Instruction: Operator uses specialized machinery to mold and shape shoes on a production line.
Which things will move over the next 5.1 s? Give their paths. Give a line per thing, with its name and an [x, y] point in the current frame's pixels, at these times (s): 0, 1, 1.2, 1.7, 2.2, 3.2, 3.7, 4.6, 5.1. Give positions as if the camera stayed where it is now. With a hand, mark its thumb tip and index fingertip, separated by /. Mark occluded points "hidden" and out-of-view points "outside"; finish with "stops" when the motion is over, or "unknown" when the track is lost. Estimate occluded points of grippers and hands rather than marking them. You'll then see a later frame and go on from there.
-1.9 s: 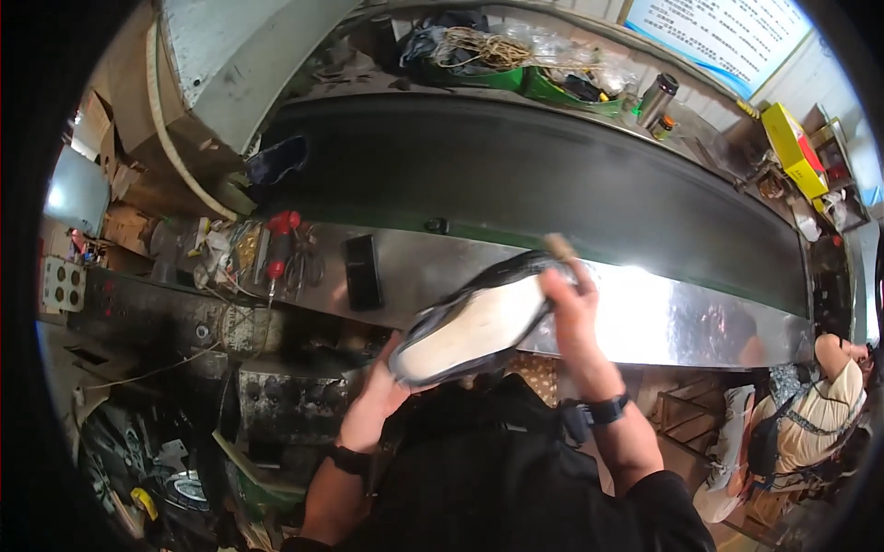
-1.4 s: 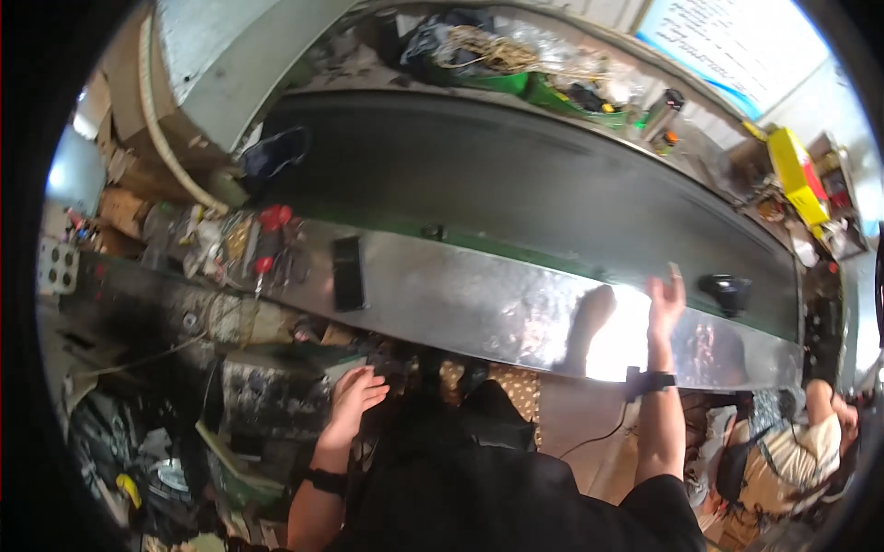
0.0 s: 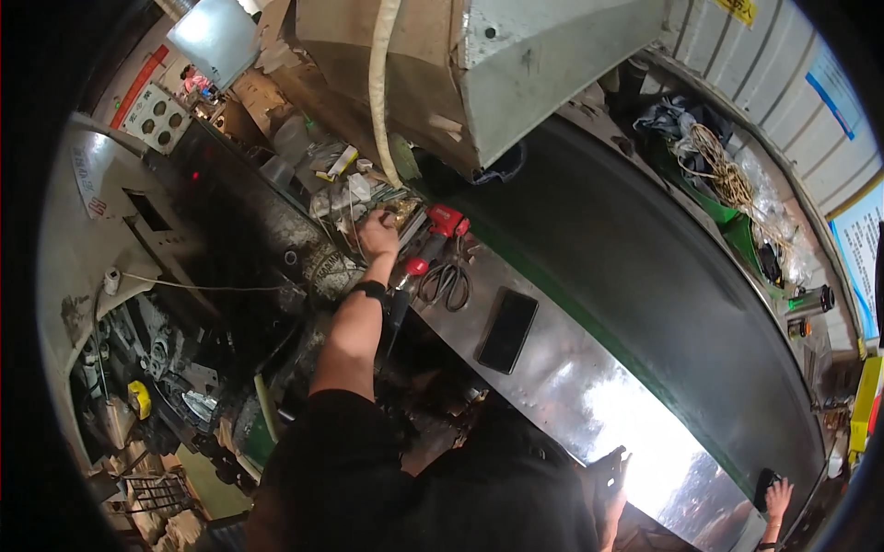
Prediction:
black leather shoe upper: [500, 166] [673, 322] [693, 349] [693, 376] [678, 437] [618, 428] [595, 441] [447, 455] [246, 464]
green shoe last with white insole: hidden hidden hidden [465, 146] [605, 320] [588, 443] [578, 486] [479, 532] [277, 529]
left hand: [385, 217]/[378, 213] [497, 141]/[495, 115] [538, 148]/[535, 122] [456, 175]/[432, 148] [575, 363]/[606, 351] [634, 353]/[626, 355] [617, 379]/[594, 365] [410, 401]/[397, 376] [195, 466]/[202, 457]
right hand: [601, 469]/[633, 447] [636, 399]/[654, 394] [658, 437]/[664, 434] [660, 447]/[671, 432] [669, 484]/[663, 468] [564, 492]/[594, 483] [564, 493]/[611, 475] [478, 467]/[484, 432] [251, 470]/[249, 461]

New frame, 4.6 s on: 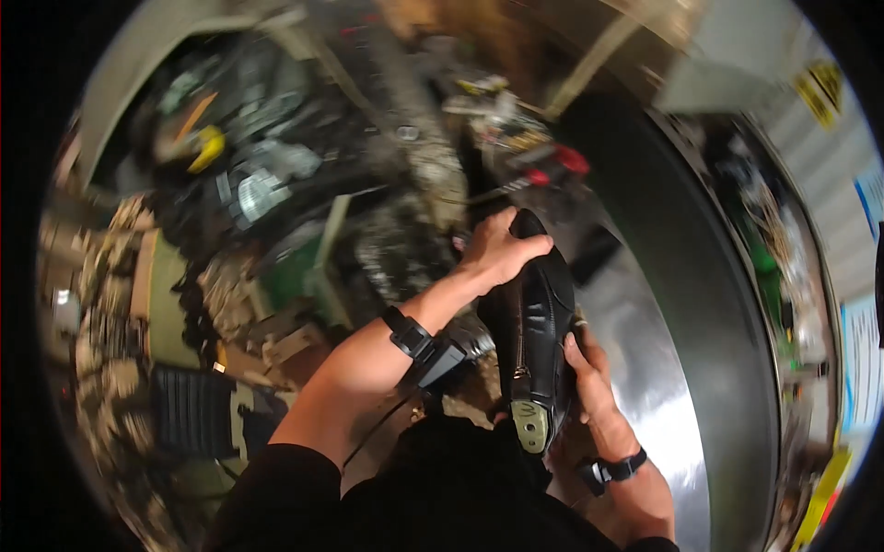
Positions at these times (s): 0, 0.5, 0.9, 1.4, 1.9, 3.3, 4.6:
black leather shoe upper: [533, 324] [270, 265] [271, 226] [289, 225] [296, 227] stops
green shoe last with white insole: [530, 422] [292, 336] [286, 271] [306, 284] [313, 285] [329, 293] [309, 291]
left hand: [544, 243]/[530, 226] [223, 237]/[238, 232] [245, 247]/[260, 241] [266, 246]/[278, 241] [270, 243]/[277, 243] [258, 286]/[268, 283] [261, 247]/[281, 245]
right hand: [568, 338]/[569, 320] [302, 259]/[303, 253] [288, 224]/[293, 216] [303, 220]/[310, 213] [307, 218]/[313, 210] [391, 234]/[403, 215] [307, 225]/[315, 218]

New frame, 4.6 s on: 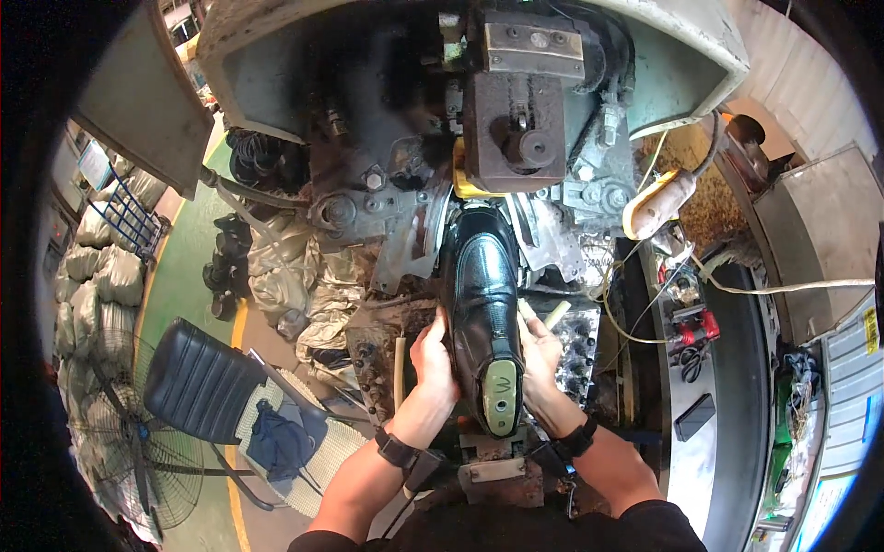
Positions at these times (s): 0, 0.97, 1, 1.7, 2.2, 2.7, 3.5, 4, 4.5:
left hand: [439, 309]/[460, 315] [442, 301]/[458, 306] [442, 301]/[457, 306] [438, 303]/[454, 307] [424, 321]/[435, 318] [400, 352]/[407, 352] [443, 313]/[466, 312] [364, 355]/[369, 352] [375, 424]/[371, 422]
right hand: [514, 316]/[514, 304] [519, 307]/[516, 298] [519, 307]/[516, 298] [519, 296]/[510, 295] [560, 327]/[554, 323] [567, 356]/[588, 348] [517, 302]/[503, 296] [582, 350]/[583, 336] [583, 405]/[590, 398]

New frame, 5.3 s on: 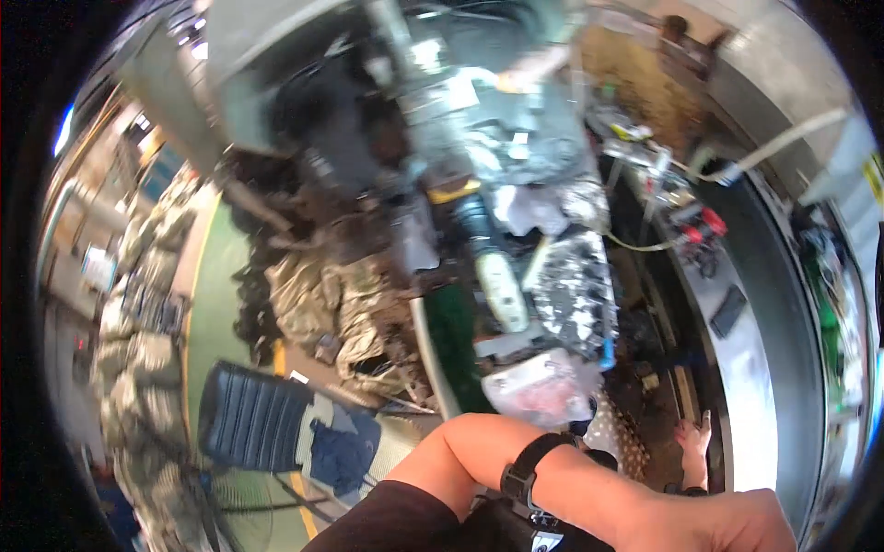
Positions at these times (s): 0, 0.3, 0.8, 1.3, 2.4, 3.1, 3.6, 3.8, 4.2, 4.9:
black leather shoe upper: [483, 248] [483, 248] [483, 248] hidden hidden hidden [622, 273] [760, 375] [784, 413] [827, 420]
green shoe last with white insole: [501, 291] [501, 291] [501, 291] hidden hidden hidden [646, 288] [754, 383] [768, 418] [786, 431]
right hand: [686, 421]/[703, 409] [700, 468]/[715, 465] [739, 451]/[755, 442] [720, 480]/[734, 474] [738, 462]/[754, 456] [742, 441]/[756, 433] [751, 394]/[771, 376] [790, 398]/[801, 368] [805, 431]/[817, 406] [776, 433]/[806, 414]

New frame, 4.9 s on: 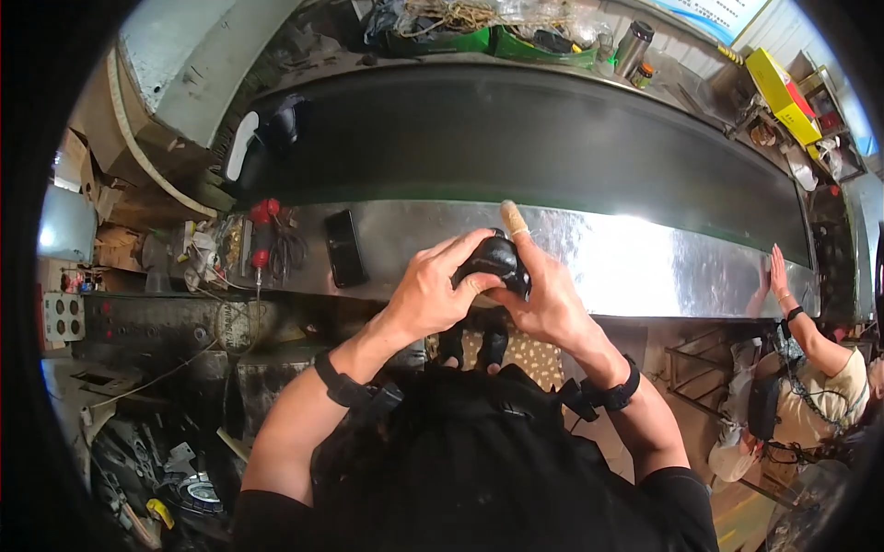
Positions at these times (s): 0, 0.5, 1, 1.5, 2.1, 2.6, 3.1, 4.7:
black leather shoe upper: [490, 265] [544, 250] [730, 190] [730, 190] [730, 190] [730, 190] hidden hidden
green shoe last with white insole: [496, 293] [534, 257] [679, 207] [764, 179] [764, 179] [764, 179] hidden hidden
black leather shoe upper: [282, 124] [282, 124] [282, 124] [282, 124] [357, 140] [416, 157] [495, 186] [413, 269]
green shoe last with white insole: [242, 145] [242, 145] [242, 145] [242, 145] [242, 145] [272, 137] [304, 130] hidden
left hand: [495, 278]/[488, 232] [447, 259]/[448, 247] [376, 371]/[371, 366] [341, 183]/[336, 169] [328, 115]/[323, 123] [279, 163]/[259, 164] [299, 176]/[291, 165] [413, 228]/[423, 222]
right hand: [497, 290]/[509, 213] [578, 217]/[594, 189] [665, 194]/[669, 192] [527, 306]/[526, 266] [442, 189]/[476, 181] [467, 193]/[488, 190] [543, 232]/[541, 219] [516, 337]/[506, 301]

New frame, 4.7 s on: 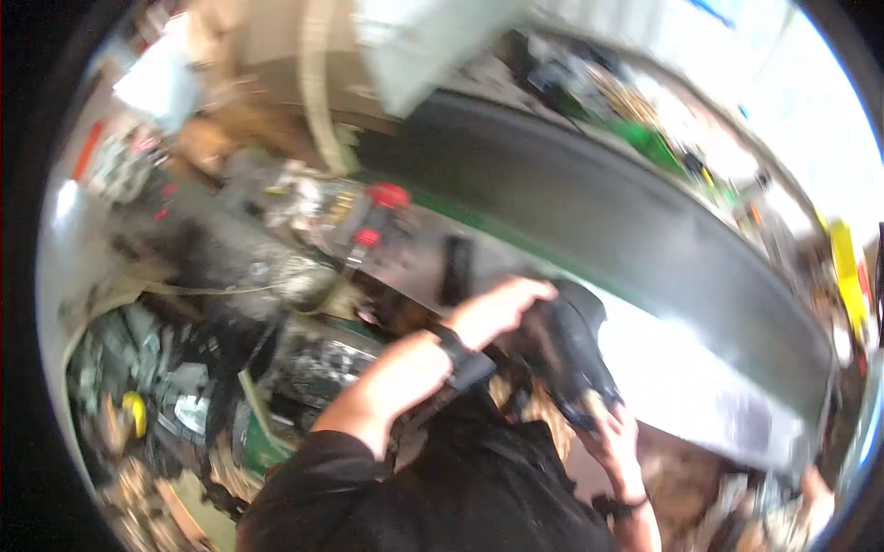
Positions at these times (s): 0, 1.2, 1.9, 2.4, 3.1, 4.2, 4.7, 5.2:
black leather shoe upper: [569, 348] [560, 359] [292, 463] [265, 454] [232, 421] [241, 400] [240, 403] [269, 382]
green shoe last with white insole: hidden [577, 420] hidden hidden [260, 456] [287, 449] [281, 449] [331, 424]
left hand: [551, 301]/[558, 299] [550, 317]/[527, 302] [229, 456]/[222, 437] [189, 454]/[194, 440] [206, 453]/[215, 445] [231, 431]/[236, 423] [216, 432]/[229, 422] [279, 471]/[269, 466]
right hand: [584, 425]/[596, 395] [576, 437]/[599, 399] [300, 474]/[290, 442] [262, 443]/[256, 428] [230, 408]/[230, 403] [234, 393]/[234, 386] [226, 393]/[229, 396] [318, 334]/[328, 317]

